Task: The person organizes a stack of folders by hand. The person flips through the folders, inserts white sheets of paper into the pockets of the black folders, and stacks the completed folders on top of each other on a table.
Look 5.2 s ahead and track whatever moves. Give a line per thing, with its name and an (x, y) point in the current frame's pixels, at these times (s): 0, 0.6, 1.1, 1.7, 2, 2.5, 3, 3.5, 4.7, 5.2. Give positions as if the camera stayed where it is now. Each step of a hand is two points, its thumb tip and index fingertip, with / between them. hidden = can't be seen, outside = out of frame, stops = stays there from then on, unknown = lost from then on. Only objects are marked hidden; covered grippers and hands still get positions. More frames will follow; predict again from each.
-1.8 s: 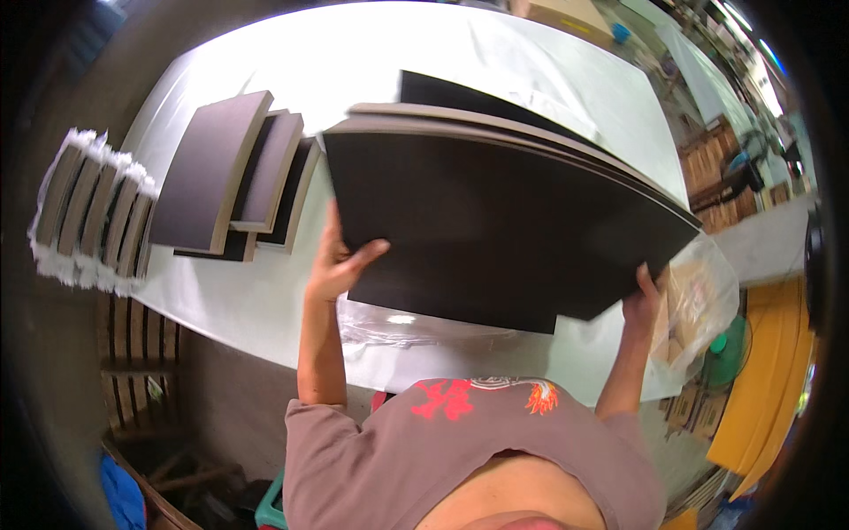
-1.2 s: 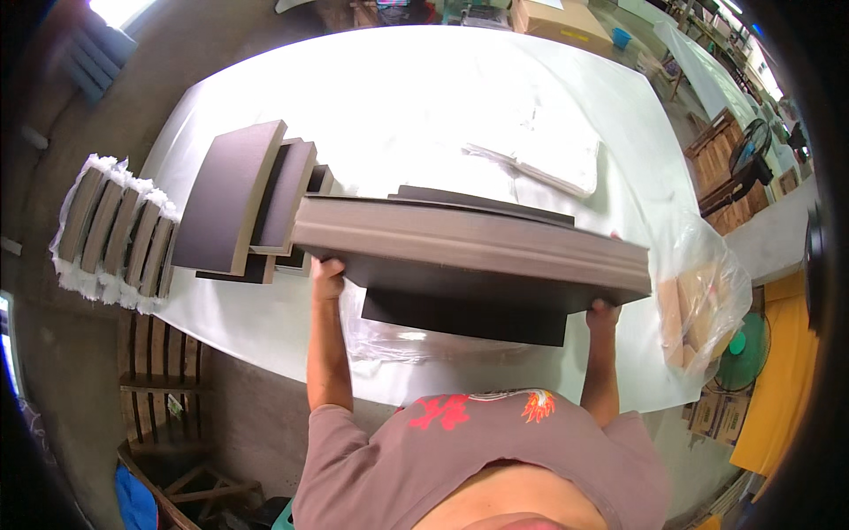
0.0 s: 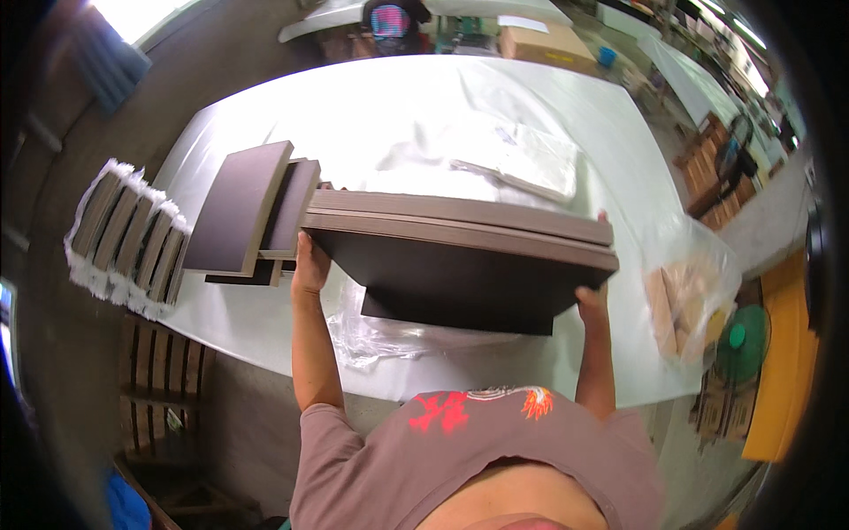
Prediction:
stack of black folders: (454, 252) (476, 261) (478, 265) (473, 289) stops
batch of black folders: hidden hidden hidden (485, 235) (489, 216) (487, 213) stops
left hand: (298, 230)/(324, 197) (342, 227)/(251, 195) (515, 300)/(519, 239) (507, 319)/(510, 273) (494, 308)/(508, 277) stops
right hand: (572, 292)/(586, 238) (565, 313)/(623, 226) (590, 231)/(576, 175) (569, 246)/(534, 218) (573, 282)/(538, 212) (577, 282)/(536, 203) (569, 277)/(544, 211) (574, 279)/(539, 211) (571, 280)/(543, 208) (560, 258)/(541, 211)

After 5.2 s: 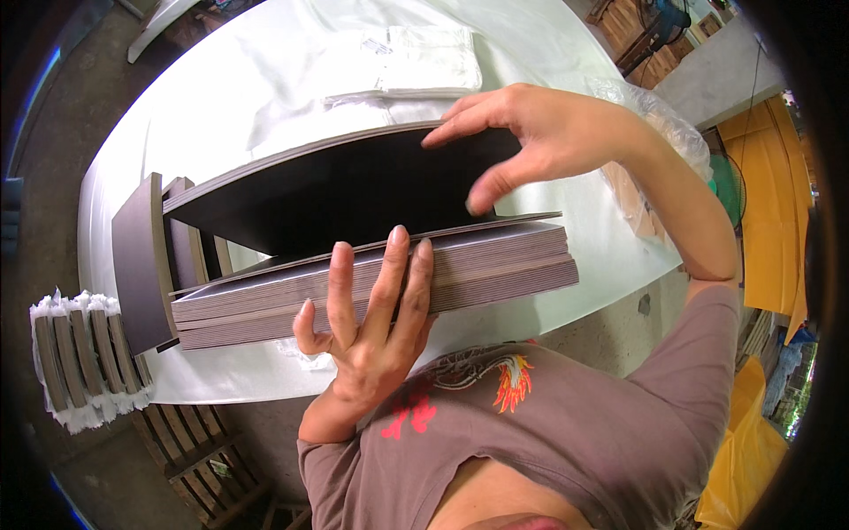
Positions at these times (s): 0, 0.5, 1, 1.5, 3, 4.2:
batch of black folders: (352, 185) (348, 178) (348, 189) (340, 176) (340, 169) (345, 168)
right hand: (484, 205)/(436, 141) (508, 223)/(427, 128) (489, 210)/(440, 151) (504, 228)/(434, 137) (489, 163)/(464, 144) (516, 233)/(449, 140)

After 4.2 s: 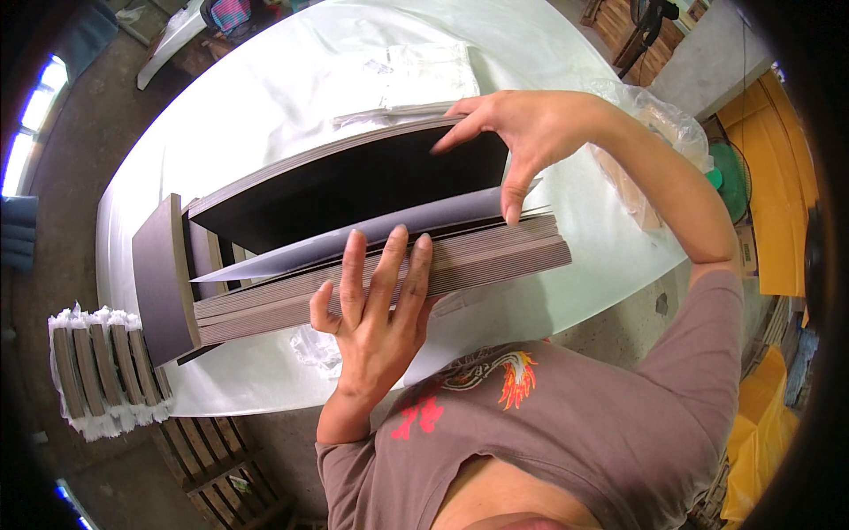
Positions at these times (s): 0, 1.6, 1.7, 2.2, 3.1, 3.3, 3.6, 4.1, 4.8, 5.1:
batch of black folders: (352, 179) (355, 177) (358, 186) (361, 178) (362, 179) (364, 176) (364, 175) (367, 186) stops
right hand: (512, 228)/(446, 149) (513, 185)/(461, 156) (495, 155)/(452, 146) (538, 215)/(454, 142) (533, 212)/(453, 143) (531, 209)/(451, 142) (527, 198)/(453, 139) (536, 230)/(471, 159) (527, 212)/(465, 164) (538, 218)/(462, 153)

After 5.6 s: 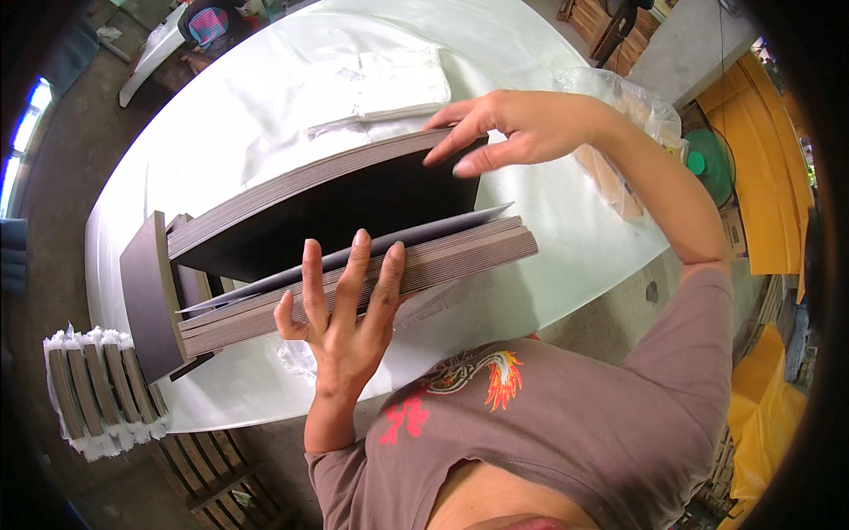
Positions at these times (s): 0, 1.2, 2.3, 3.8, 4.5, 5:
right hand: (489, 188)/(437, 163) (499, 210)/(437, 160) (477, 182)/(433, 150) (503, 215)/(428, 148) (498, 212)/(433, 149) (499, 208)/(431, 148)

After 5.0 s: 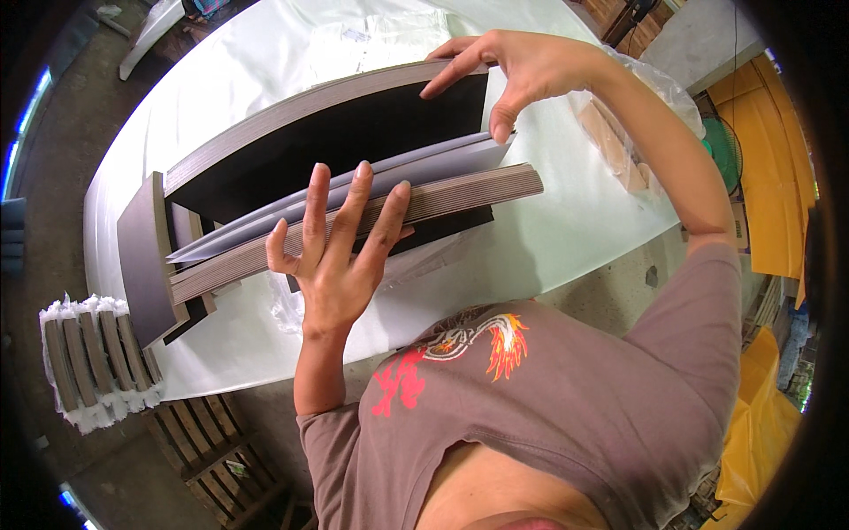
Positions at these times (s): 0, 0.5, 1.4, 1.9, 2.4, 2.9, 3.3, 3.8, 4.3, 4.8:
batch of black folders: (332, 132) (327, 132) (333, 137) (329, 151) (330, 139) (329, 140) (330, 146) (331, 138) stops
right hand: (503, 152)/(435, 93) (507, 145)/(432, 91) (505, 142)/(437, 102) (495, 122)/(442, 109) (514, 163)/(430, 97) (508, 159)/(434, 96) (491, 125)/(442, 100) (516, 163)/(439, 100) (499, 143)/(437, 91) (482, 125)/(434, 91)

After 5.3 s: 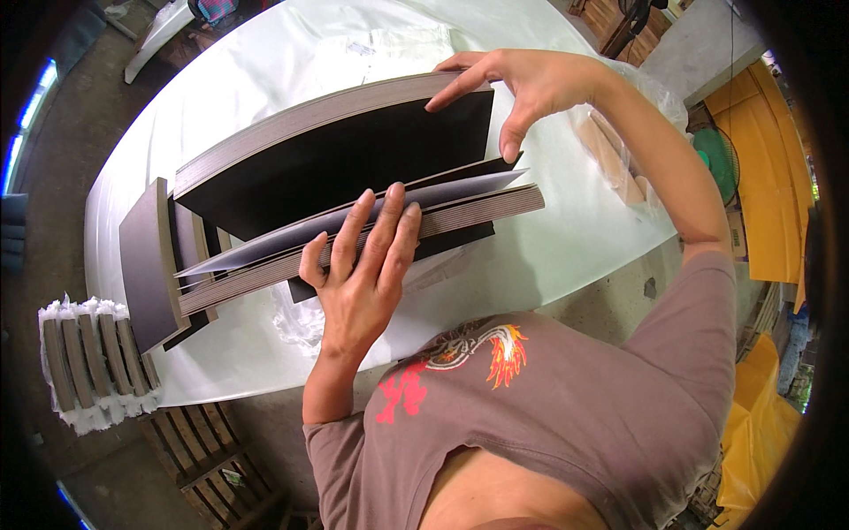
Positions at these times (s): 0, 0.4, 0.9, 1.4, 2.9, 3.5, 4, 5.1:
stack of black folders: (361, 241) (361, 240) (360, 239) (358, 243) (358, 245) (348, 247) (349, 184) (362, 198)
batch of black folders: (338, 148) (340, 150) (338, 149) (337, 156) (338, 156) (343, 183) (384, 66) (661, 214)
left hand: (409, 241)/(410, 208) (405, 237)/(415, 211) (404, 243)/(420, 208) (403, 236)/(413, 213) (403, 236)/(415, 213) (423, 235)/(423, 203) (403, 120)/(368, 117) (471, 135)/(437, 71)
right hand: (516, 166)/(436, 108) (493, 137)/(451, 116) (513, 183)/(445, 119) (493, 124)/(448, 122) (466, 120)/(437, 120) (458, 179)/(456, 108) (472, 70)/(482, 46) (741, 324)/(785, 287)

